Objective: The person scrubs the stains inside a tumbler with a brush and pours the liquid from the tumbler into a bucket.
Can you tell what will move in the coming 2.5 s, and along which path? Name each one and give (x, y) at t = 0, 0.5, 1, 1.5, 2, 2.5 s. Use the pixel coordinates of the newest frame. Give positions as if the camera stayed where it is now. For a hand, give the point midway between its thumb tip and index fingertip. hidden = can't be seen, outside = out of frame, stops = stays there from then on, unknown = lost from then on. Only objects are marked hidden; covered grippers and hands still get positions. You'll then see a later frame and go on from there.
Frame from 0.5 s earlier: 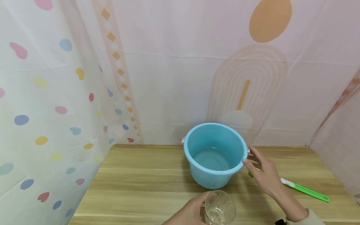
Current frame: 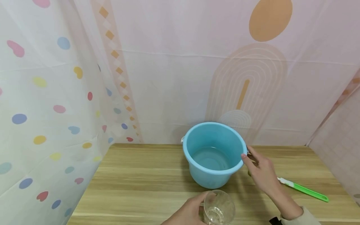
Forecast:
clear glass tumbler: (218, 209) (215, 206) (204, 199) (191, 190) (183, 179) (173, 168)
left hand: (210, 208) (207, 205) (198, 199) (187, 190) (178, 179) (168, 165)

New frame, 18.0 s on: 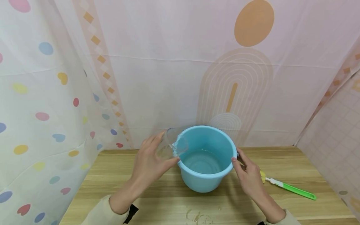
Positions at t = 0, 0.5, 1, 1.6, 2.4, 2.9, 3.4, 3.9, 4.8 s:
clear glass tumbler: (172, 144) (167, 149) (165, 159) (167, 170) (176, 187) (185, 196) (199, 207) (204, 210) (208, 213)
left hand: (166, 145) (160, 150) (159, 159) (161, 172) (171, 188) (181, 196) (192, 206) (194, 209) (197, 214)

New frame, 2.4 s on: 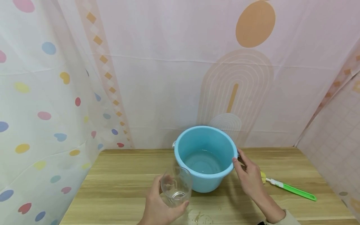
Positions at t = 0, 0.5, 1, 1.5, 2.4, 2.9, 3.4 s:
clear glass tumbler: (177, 186) (185, 195) (199, 206) (204, 210) (208, 213) stops
left hand: (171, 187) (182, 196) (192, 206) (195, 209) (197, 214) (198, 214) (195, 211)

